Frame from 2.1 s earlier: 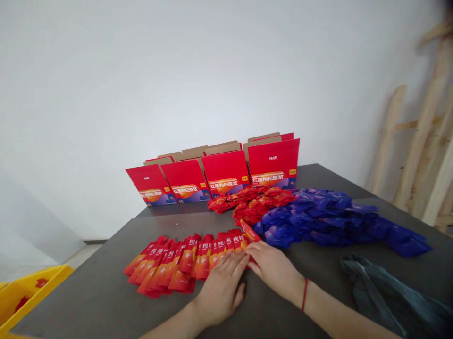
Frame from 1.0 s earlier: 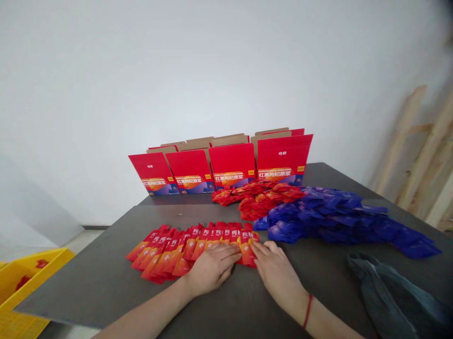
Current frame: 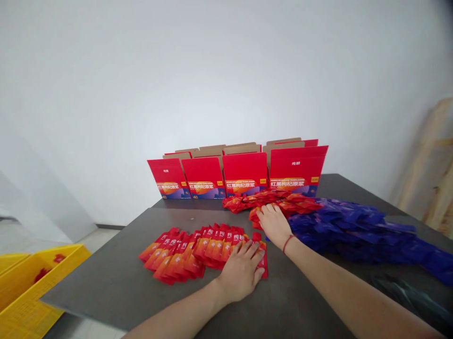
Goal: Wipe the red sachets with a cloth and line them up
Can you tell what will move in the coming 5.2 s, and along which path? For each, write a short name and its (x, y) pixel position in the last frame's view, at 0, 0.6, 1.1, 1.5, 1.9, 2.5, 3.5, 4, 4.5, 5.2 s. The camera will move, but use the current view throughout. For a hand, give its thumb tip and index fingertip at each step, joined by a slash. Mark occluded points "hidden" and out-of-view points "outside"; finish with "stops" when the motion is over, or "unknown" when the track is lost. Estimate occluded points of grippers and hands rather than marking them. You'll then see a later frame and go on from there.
bunch of overlapping red sachets: (191, 251) (191, 251) (191, 251) (191, 251) (191, 251) (191, 251) (191, 251) (179, 249) (179, 250) (176, 248)
red sachet: (261, 256) (235, 251) hidden hidden hidden hidden hidden hidden hidden hidden
red sachet: (256, 218) (254, 238) (247, 255) (241, 252) hidden hidden hidden hidden hidden hidden
red sachet: hidden hidden (256, 219) (255, 221) (254, 259) (250, 254) hidden hidden hidden hidden
red sachet: hidden hidden hidden hidden (260, 221) (258, 221) (256, 260) (238, 256) (238, 254) hidden
red sachet: hidden hidden hidden hidden hidden hidden (260, 222) (260, 222) (258, 222) (270, 249)
left hand: (264, 271)/(266, 253) (234, 263)/(242, 247) (249, 282)/(255, 260) (240, 273)/(248, 261) (251, 273)/(259, 250) (252, 274)/(257, 259) (248, 276)/(256, 260) (235, 268)/(243, 252) (240, 257)/(241, 252) (264, 254)/(272, 236)
right hand: (255, 222)/(254, 211) (266, 251)/(261, 250) (258, 235)/(253, 226) (252, 233)/(250, 223) (258, 272)/(252, 263) (257, 230)/(254, 218) (266, 277)/(255, 260) (271, 259)/(259, 244) (258, 232)/(258, 220) (273, 258)/(267, 243)

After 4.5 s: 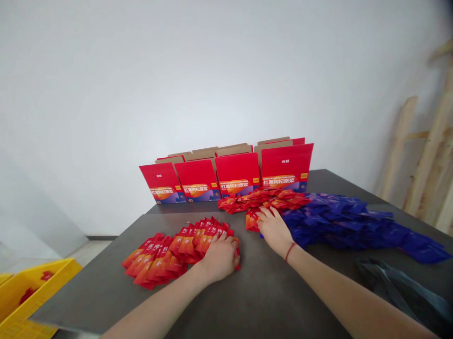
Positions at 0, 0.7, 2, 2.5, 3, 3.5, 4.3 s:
red sachet: (253, 220) (264, 245) (221, 244) hidden hidden hidden hidden
red sachet: hidden (253, 219) (235, 256) (231, 247) stops
red sachet: hidden hidden (248, 223) (241, 222) (252, 239) (265, 258) (233, 242)
left hand: (237, 255)/(237, 251) (259, 250)/(266, 232) (223, 263)/(231, 262) (248, 238)/(248, 218) unknown
right hand: (253, 229)/(252, 218) (268, 254)/(262, 240) (242, 272)/(237, 256) (250, 274)/(241, 258) unknown

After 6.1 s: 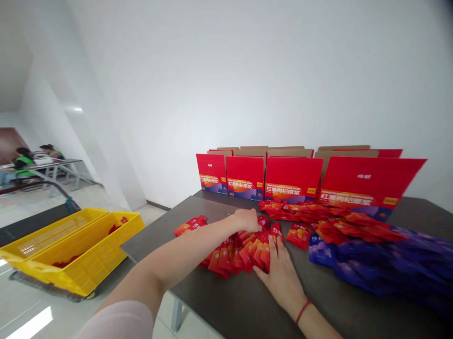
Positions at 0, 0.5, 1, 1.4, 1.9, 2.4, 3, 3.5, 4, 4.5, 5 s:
bunch of overlapping red sachets: (234, 247) (243, 249) (241, 255) (221, 244) (220, 242) (216, 238) stops
red sachet: (299, 235) (299, 235) (299, 235) (299, 235) (299, 235) (299, 235) (301, 276) (298, 275) (313, 293) (293, 313) (296, 320)
red sachet: hidden hidden hidden hidden hidden hidden (275, 238) (287, 292) (283, 296) (270, 292) (277, 310)
red sachet: hidden hidden hidden hidden hidden hidden (314, 274) (317, 276) (338, 296) (342, 303) (342, 303)
left hand: (263, 231)/(255, 217) (264, 219)/(261, 216) (252, 236)/(252, 230) (223, 224)/(230, 220) (265, 206)/(259, 201) unknown
right hand: (258, 263)/(271, 237) (251, 273)/(271, 239) (253, 294)/(267, 249) (223, 266)/(244, 231) (218, 256)/(236, 224) (293, 271)/(289, 245) (325, 307)/(298, 274) (316, 310)/(304, 277) (331, 324)/(312, 308) outside/(284, 332) outside

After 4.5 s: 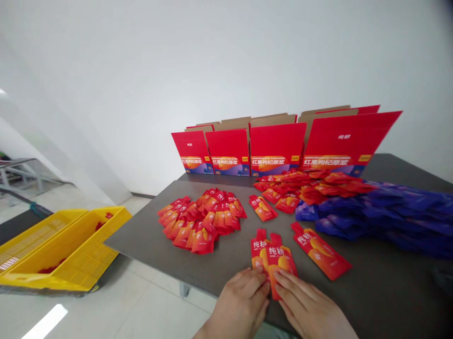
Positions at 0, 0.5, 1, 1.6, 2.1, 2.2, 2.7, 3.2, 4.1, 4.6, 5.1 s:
red sachet: (281, 268) (283, 272) (283, 267) (272, 262) (246, 252) (245, 250) (239, 241) hidden hidden hidden hidden
red sachet: (260, 256) (267, 269) (260, 249) (252, 242) (240, 244) (237, 245) (225, 247) hidden hidden hidden hidden
red sachet: (322, 252) (322, 252) (322, 252) (315, 258) (268, 250) (267, 250) (267, 251) (252, 239) hidden hidden hidden
red sachet: (263, 208) (263, 208) (263, 208) (263, 208) (263, 208) (263, 208) (258, 205) (261, 230) (264, 235) stops
red sachet: hidden hidden hidden hidden hidden hidden (272, 195) (272, 195) (272, 198) (286, 250) (285, 243)
left hand: (269, 303)/(276, 290) (281, 271)/(271, 237) (295, 287)/(283, 248) (282, 290)/(270, 246) (246, 271)/(258, 235) (251, 270)/(260, 237) (266, 273)/(270, 249) (247, 255)/(257, 232) (273, 207)/(274, 198) (280, 255)/(280, 253) (295, 268)/(299, 250)
right hand: (289, 297)/(273, 285) (295, 305)/(276, 290) (300, 295)/(285, 283) (323, 286)/(313, 261) (268, 282)/(266, 257) (270, 279)/(264, 259) (256, 216)/(256, 205) (266, 249)/(259, 233) (288, 243)/(274, 229) (292, 255)/(278, 237) (300, 236)/(286, 227)

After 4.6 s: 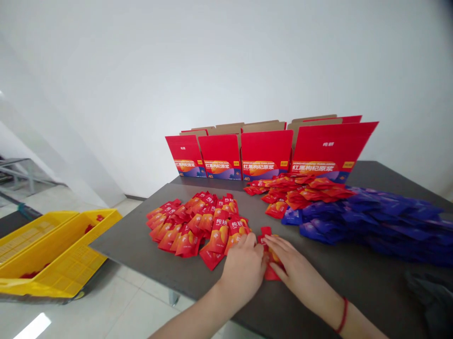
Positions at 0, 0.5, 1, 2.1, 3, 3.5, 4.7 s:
red sachet: (269, 254) (268, 247) (241, 223) (241, 224) hidden hidden hidden
red sachet: (277, 209) (277, 209) (275, 212) (269, 231) (245, 226) (245, 227) hidden
red sachet: hidden hidden hidden hidden (273, 231) (278, 256) (240, 224)
red sachet: hidden hidden hidden hidden (284, 221) (290, 247) (253, 226)
left hand: (264, 259)/(264, 258) (278, 273)/(282, 254) (249, 241)/(251, 233) (274, 245)/(273, 243) (256, 247)/(251, 243) (285, 286)/(286, 265) (241, 235)/(242, 234)
right hand: (276, 259)/(263, 241) (285, 241)/(273, 232) (267, 223)/(265, 214) (271, 210)/(269, 199) (287, 243)/(273, 233) (305, 280)/(291, 258) (260, 229)/(254, 228)

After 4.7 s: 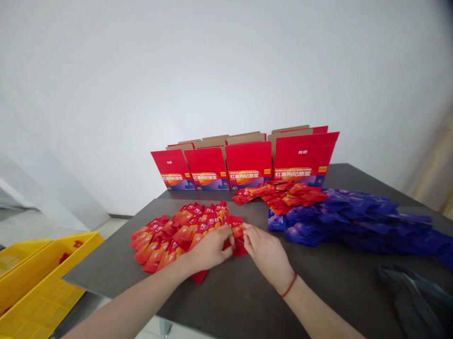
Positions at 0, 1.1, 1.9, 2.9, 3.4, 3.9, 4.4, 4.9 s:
red sachet: (228, 235) (233, 239) (237, 239) stops
red sachet: (239, 237) (247, 238) (251, 237) stops
red sachet: hidden hidden hidden hidden (292, 288) (278, 286) (254, 290) (257, 291)
red sachet: hidden hidden hidden hidden (307, 282) (298, 285) (284, 281) (293, 288)
red sachet: hidden hidden hidden hidden (315, 258) (341, 263) stops
red sachet: hidden hidden hidden hidden hidden (311, 271) (328, 280) (326, 278)
left hand: (230, 247)/(231, 246) (246, 258)/(242, 238) (240, 211)/(243, 204) (251, 205)/(247, 199) (305, 308)/(294, 273) (240, 219)/(243, 208) (261, 279)/(258, 280) outside/(270, 308)
right hand: (247, 238)/(242, 238) (262, 226)/(259, 229) (219, 254)/(216, 243) (261, 257)/(255, 243) (329, 287)/(313, 270) (308, 295)/(282, 267) (276, 309)/(269, 278) (319, 329)/(286, 305)

